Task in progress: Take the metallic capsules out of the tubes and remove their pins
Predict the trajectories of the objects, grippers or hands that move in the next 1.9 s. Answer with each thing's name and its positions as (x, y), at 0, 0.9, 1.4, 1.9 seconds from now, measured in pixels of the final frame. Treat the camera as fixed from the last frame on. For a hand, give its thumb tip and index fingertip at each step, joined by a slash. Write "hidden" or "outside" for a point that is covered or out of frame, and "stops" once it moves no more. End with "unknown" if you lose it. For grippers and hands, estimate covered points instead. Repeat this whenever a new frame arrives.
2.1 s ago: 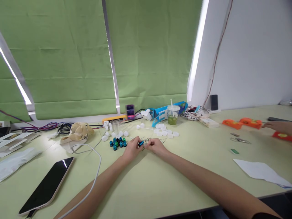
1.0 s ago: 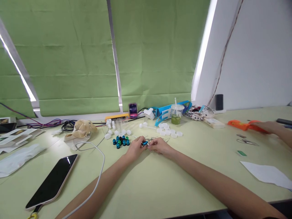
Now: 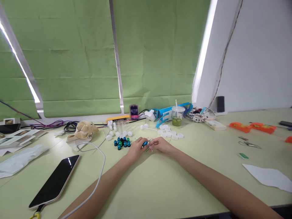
right hand: (150, 148)/(149, 148) (148, 149)/(149, 147) (148, 147)/(148, 144) (150, 143)/(151, 139)

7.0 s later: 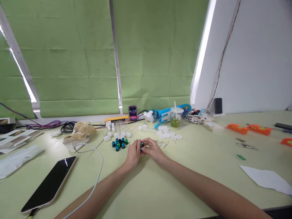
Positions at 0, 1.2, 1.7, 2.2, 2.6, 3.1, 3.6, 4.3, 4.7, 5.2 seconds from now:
black metallic capsule: (142, 144) (143, 147) (143, 146) (144, 147) (144, 148) (143, 147) (145, 154) (145, 151) (145, 154) (145, 154)
left hand: (142, 141)/(142, 148) (143, 146)/(142, 149) (143, 146)/(142, 149) (143, 147)/(141, 150) (143, 148)/(142, 150) (144, 150)/(141, 152) (146, 155)/(141, 154) (145, 155)/(140, 155) (144, 157)/(141, 157) (145, 158)/(141, 157)
right hand: (141, 148)/(142, 143) (142, 152)/(141, 145) (143, 152)/(141, 145) (144, 153)/(141, 145) (143, 153)/(140, 145) (144, 151)/(142, 147) (143, 152)/(141, 147) (145, 156)/(140, 149) (145, 157)/(140, 150) (144, 155)/(142, 151)

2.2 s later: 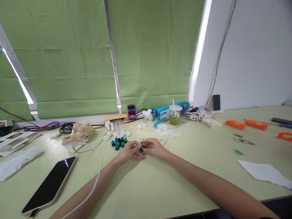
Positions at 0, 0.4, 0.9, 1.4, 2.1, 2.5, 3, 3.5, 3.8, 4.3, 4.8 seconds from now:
black metallic capsule: (143, 145) (143, 146) (142, 146) (145, 152) (144, 149) (144, 152) (144, 153) (144, 153) (145, 154) (145, 152) (144, 150)
left hand: (142, 145)/(141, 149) (143, 146)/(141, 149) (143, 149)/(140, 150) (145, 153)/(141, 152) (144, 153)/(140, 153) (144, 155)/(141, 155) stops
right hand: (143, 151)/(140, 144) (143, 151)/(140, 144) (143, 149)/(141, 146) (143, 151)/(140, 145) (144, 154)/(139, 147) (145, 155)/(140, 148) stops

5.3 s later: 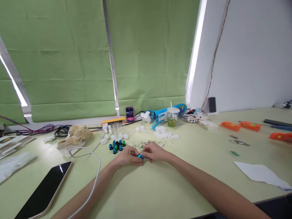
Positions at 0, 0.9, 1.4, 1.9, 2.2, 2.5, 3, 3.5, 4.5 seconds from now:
right hand: (142, 155)/(143, 155) (142, 155)/(142, 155) (142, 161)/(140, 150) (142, 155)/(143, 155) (141, 155)/(141, 153) stops

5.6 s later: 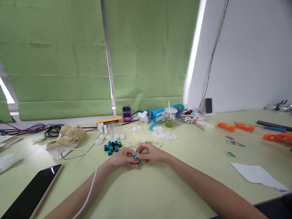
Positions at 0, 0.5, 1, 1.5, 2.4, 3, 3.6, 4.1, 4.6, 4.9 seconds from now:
blue metallic capsule: (136, 157) (136, 155) (135, 155) (135, 156) (137, 156) (137, 155) (133, 155) (135, 153) (138, 153) (133, 150)
left hand: (139, 161)/(138, 161) (138, 147)/(139, 150) (135, 144)/(136, 154) (135, 143)/(136, 157) (139, 146)/(137, 153) (139, 146)/(139, 152) (135, 144)/(135, 156) (137, 149)/(138, 152) (140, 151)/(137, 156) (135, 145)/(132, 155)

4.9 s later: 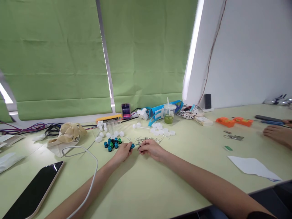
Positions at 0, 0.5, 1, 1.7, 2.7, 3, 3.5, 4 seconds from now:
blue metallic capsule: (132, 147) (133, 147) (135, 151) (128, 150) (127, 150) (126, 151) (112, 154) (112, 149)
black metallic capsule: (140, 146) (150, 142) hidden hidden hidden hidden (145, 133) (145, 133)
left hand: (134, 141)/(131, 151) (132, 145)/(131, 148) (132, 150)/(134, 152) (127, 149)/(128, 152) (127, 152)/(127, 151) (125, 152)/(126, 152) (111, 156)/(112, 155) (112, 151)/(113, 149)
right hand: (139, 149)/(142, 148) (146, 140)/(147, 139) unknown

